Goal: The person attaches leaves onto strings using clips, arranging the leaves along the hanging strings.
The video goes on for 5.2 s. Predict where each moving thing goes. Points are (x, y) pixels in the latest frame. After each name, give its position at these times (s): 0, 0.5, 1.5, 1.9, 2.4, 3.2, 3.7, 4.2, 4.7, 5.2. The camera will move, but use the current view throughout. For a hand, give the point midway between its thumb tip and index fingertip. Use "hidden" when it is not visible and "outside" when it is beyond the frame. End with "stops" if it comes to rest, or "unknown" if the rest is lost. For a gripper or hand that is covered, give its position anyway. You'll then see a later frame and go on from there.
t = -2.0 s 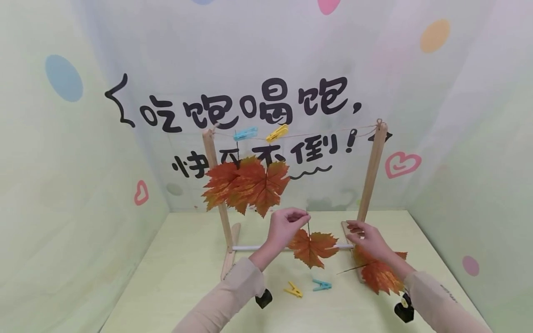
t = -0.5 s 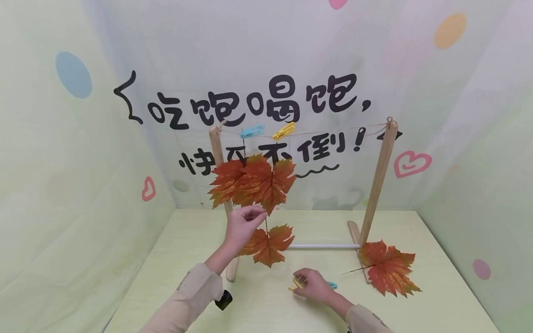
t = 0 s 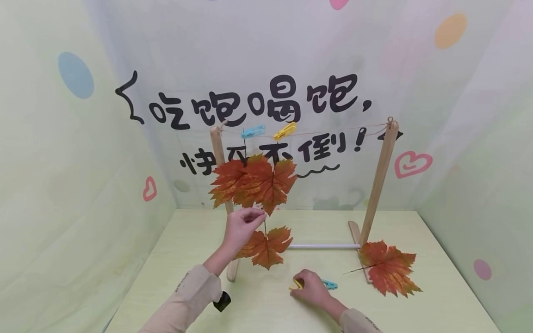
orange maple leaf: (267, 246) (269, 248) (282, 246) (291, 235) (299, 221) (311, 196) (312, 192) stops
yellow clothespin: (297, 285) (298, 282) (317, 232) (326, 216) (336, 189) (344, 164) (338, 144) (328, 125) (324, 122) (320, 124)
left hand: (258, 214) (259, 215) (272, 210) (281, 198) (294, 177) (300, 148) (301, 143) stops
right hand: (283, 285) (284, 281) (306, 232) (314, 211) (329, 186) (337, 158) (332, 141) (324, 123) (320, 119) (317, 120)

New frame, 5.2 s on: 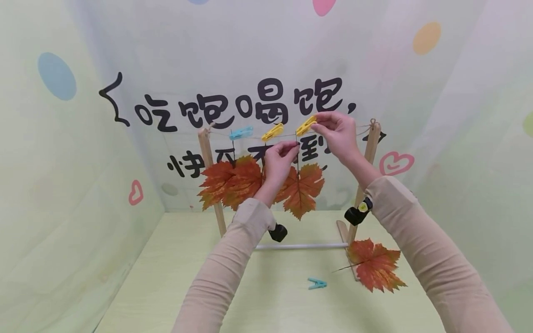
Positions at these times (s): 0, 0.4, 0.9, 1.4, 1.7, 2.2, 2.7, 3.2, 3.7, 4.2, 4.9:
left hand: (290, 145) (291, 145) (290, 145) (290, 145) (291, 146) (287, 150) (296, 163) (306, 181) (312, 202) (313, 224) (325, 258)
right hand: (303, 122) (301, 123) (300, 124) (301, 123) (303, 124) (314, 128) (328, 149) (345, 177) (361, 207) (365, 227) (363, 247)

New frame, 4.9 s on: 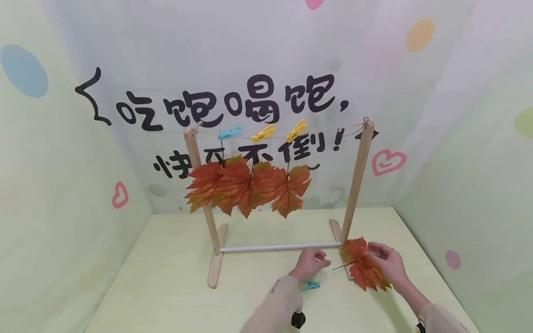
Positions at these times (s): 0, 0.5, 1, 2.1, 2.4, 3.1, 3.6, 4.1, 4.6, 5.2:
orange maple leaf: (364, 264) (365, 263) (365, 263) (355, 274) (348, 270) (326, 266) (309, 262) (295, 260) (283, 253) (280, 250)
left hand: (318, 259) (323, 271) (322, 272) (315, 246) (314, 237) (307, 225) (294, 220) (281, 217) (268, 213) (264, 212)
right hand: (357, 247) (356, 251) (357, 252) (366, 233) (365, 229) (359, 225) (350, 228) (330, 240) (310, 258) (296, 280)

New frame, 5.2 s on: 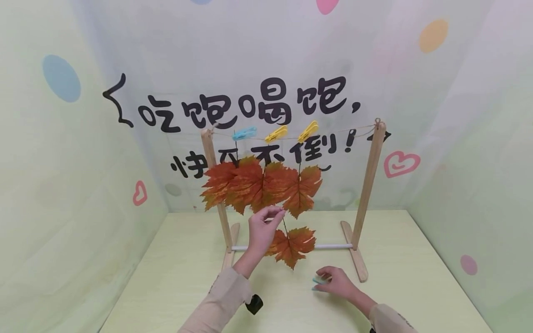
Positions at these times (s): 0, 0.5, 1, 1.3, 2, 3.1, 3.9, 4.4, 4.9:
orange maple leaf: (291, 246) (287, 252) (289, 253) (291, 253) (293, 252) (318, 242) (337, 236) (339, 236) (335, 228)
blue clothespin: (319, 282) (319, 282) (319, 282) (321, 280) (337, 257) (350, 198) (351, 182) (352, 174) (354, 167)
left hand: (275, 211) (276, 213) (279, 215) (281, 216) (286, 215) (312, 197) (324, 192) (327, 186) (328, 179)
right hand: (306, 279) (303, 283) (303, 283) (305, 280) (325, 256) (342, 195) (344, 179) (346, 171) (348, 164)

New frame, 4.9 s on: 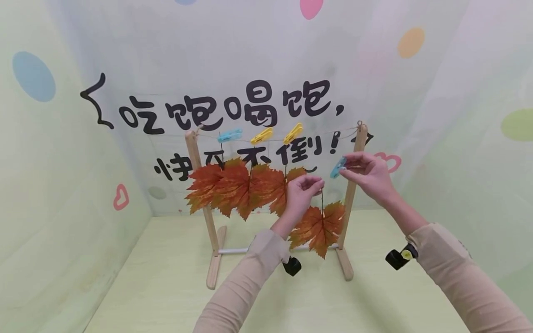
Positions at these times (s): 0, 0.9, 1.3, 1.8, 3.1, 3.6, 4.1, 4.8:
orange maple leaf: (321, 228) (329, 210) (329, 200) (330, 193) (327, 188) (327, 187) (327, 185) (324, 189)
blue clothespin: (338, 167) (339, 144) (343, 137) (344, 128) (335, 126) stops
left hand: (313, 180) (320, 157) (320, 144) (318, 137) (316, 136) (316, 136) (316, 136) (315, 140)
right hand: (332, 165) (333, 143) (338, 134) (339, 125) (332, 120) stops

